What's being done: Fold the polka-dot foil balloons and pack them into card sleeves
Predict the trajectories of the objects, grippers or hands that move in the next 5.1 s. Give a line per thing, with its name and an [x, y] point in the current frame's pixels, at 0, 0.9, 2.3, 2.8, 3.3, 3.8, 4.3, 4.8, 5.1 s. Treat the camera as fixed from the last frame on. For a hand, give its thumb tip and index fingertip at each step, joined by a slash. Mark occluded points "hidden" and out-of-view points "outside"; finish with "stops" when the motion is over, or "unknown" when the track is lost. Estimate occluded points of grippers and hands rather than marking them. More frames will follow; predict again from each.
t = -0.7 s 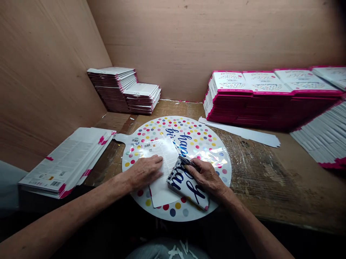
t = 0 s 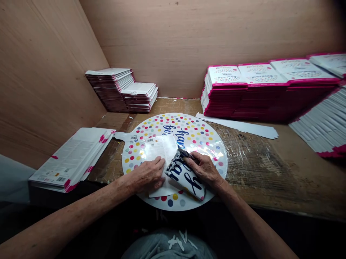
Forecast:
polka-dot foil balloon: [185, 175] [174, 172] [167, 156] [169, 172] hidden hidden hidden hidden hidden
white and pink card sleeve: hidden [157, 135] [149, 134] [148, 137] [161, 152] [186, 162] [185, 163] [194, 167] [191, 167]
right hand: [185, 159]/[188, 164] [174, 159]/[180, 156] [165, 167]/[174, 144] [172, 177]/[162, 165] [165, 189]/[157, 178] [195, 176]/[191, 174] [184, 176]/[186, 177] [210, 212]/[208, 196] [208, 197]/[203, 191]

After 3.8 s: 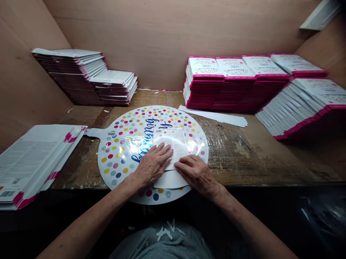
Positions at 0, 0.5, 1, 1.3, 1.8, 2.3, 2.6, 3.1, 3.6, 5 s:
white and pink card sleeve: [171, 155] [170, 156] [178, 159] [175, 159] [179, 153] [191, 159] [160, 148] [122, 116] [66, 48] [66, 48]
left hand: [171, 159]/[175, 152] [170, 161]/[173, 150] [176, 163]/[179, 155] [177, 199]/[175, 179] [168, 167]/[163, 165] [174, 180]/[164, 177] [163, 167]/[164, 165] [105, 125]/[109, 135] [56, 69]/[69, 84] [109, 138]/[103, 134]
right hand: [180, 168]/[176, 167] [169, 170]/[171, 170] [194, 200]/[192, 185] [193, 186]/[188, 181] [190, 191]/[189, 169] [206, 191]/[194, 183] [166, 175]/[166, 170] [135, 172]/[133, 178] [126, 172]/[131, 178] unknown

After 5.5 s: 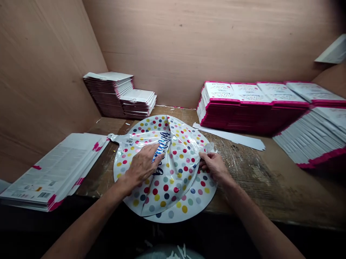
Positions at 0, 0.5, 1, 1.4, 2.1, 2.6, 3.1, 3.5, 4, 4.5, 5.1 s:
polka-dot foil balloon: [176, 167] [165, 163] [174, 170] [171, 167] [183, 160] [180, 156] [181, 162] [176, 167] [182, 159] [182, 165] [181, 165]
left hand: [165, 156]/[163, 147] [159, 111]/[161, 119] [185, 134]/[181, 128] [178, 149]/[175, 147] [165, 150]/[169, 177] [157, 136]/[151, 166] [157, 153]/[167, 145] [160, 176]/[172, 158] [163, 150]/[165, 147] [162, 141]/[158, 131] [176, 142]/[169, 134]
right hand: [198, 153]/[201, 159] [173, 130]/[165, 128] [197, 135]/[193, 132] [187, 152]/[184, 146] [203, 180]/[207, 151] [213, 178]/[200, 165] [209, 151]/[203, 154] [213, 172]/[200, 164] [202, 147]/[204, 151] [210, 145]/[209, 149] [199, 156]/[195, 153]

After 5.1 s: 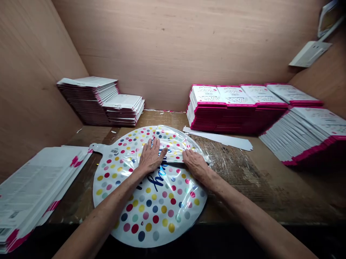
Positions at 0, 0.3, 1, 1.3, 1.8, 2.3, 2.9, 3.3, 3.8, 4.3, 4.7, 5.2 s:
polka-dot foil balloon: [173, 173] [181, 157] [160, 179] [153, 168] [156, 181] [160, 173] [159, 159] [158, 165] [149, 195] [170, 192] [181, 187] [164, 201]
white and pink card sleeve: [34, 189] [34, 189] [34, 189] [34, 189] [34, 189] [34, 189] [34, 189] [34, 189] [34, 189] [27, 189] [115, 169] [145, 176]
left hand: [166, 149]/[159, 141] [169, 155]/[164, 154] [138, 189]/[147, 176] [141, 168]/[139, 167] [137, 179]/[152, 173] [152, 183]/[159, 161] [150, 159]/[144, 154] [147, 161]/[140, 153] [134, 170]/[134, 160] [44, 188]/[49, 193] [93, 187]/[106, 179] [143, 191]/[141, 181]
right hand: [190, 163]/[186, 160] [195, 173]/[192, 165] [175, 182]/[166, 179] [164, 160]/[168, 157] [156, 198]/[145, 193] [174, 177]/[166, 177] [167, 153]/[173, 158] [155, 158]/[157, 153] [147, 178]/[152, 180] [167, 172]/[175, 178] [179, 171]/[185, 177] [161, 184]/[166, 187]

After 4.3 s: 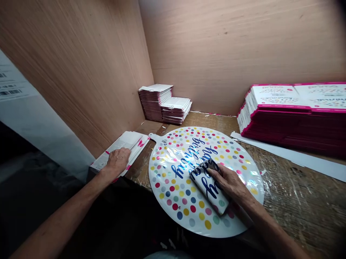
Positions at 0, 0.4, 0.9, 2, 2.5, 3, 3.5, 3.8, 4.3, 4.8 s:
polka-dot foil balloon: [210, 189] [223, 189] [203, 194] [203, 178] [206, 186] hidden hidden hidden hidden hidden
white and pink card sleeve: [119, 151] [164, 154] [186, 166] [194, 140] [191, 142] [200, 161] [199, 180] [213, 194] [216, 194] [228, 194]
left hand: [127, 153]/[127, 157] [151, 161]/[158, 159] [183, 178]/[183, 170] [193, 165]/[187, 151] [183, 164]/[195, 159] [188, 164]/[214, 167] [187, 164]/[177, 174] [218, 179]/[221, 171] [226, 183]/[231, 175] [233, 187]/[236, 179]
right hand: [209, 169]/[216, 178] [223, 172]/[229, 181] [202, 177]/[207, 183] [210, 159]/[212, 166] [212, 200]/[200, 184] [192, 182]/[191, 165] [216, 227]/[206, 220] [227, 208]/[221, 205] [210, 203]/[217, 205] [246, 243]/[237, 226]

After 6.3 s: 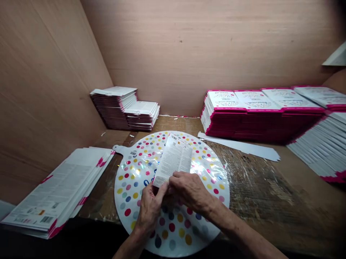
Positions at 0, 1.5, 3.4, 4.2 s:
white and pink card sleeve: [174, 161] [114, 92] stops
polka-dot foil balloon: [172, 183] [178, 185] [174, 187] [179, 190]
left hand: [168, 181]/[168, 183] [123, 174]/[121, 184] [171, 141]/[169, 138] [171, 224]/[153, 242]
right hand: [172, 185]/[175, 189] [128, 160]/[132, 161] [205, 148]/[198, 143] [195, 181]/[193, 168]

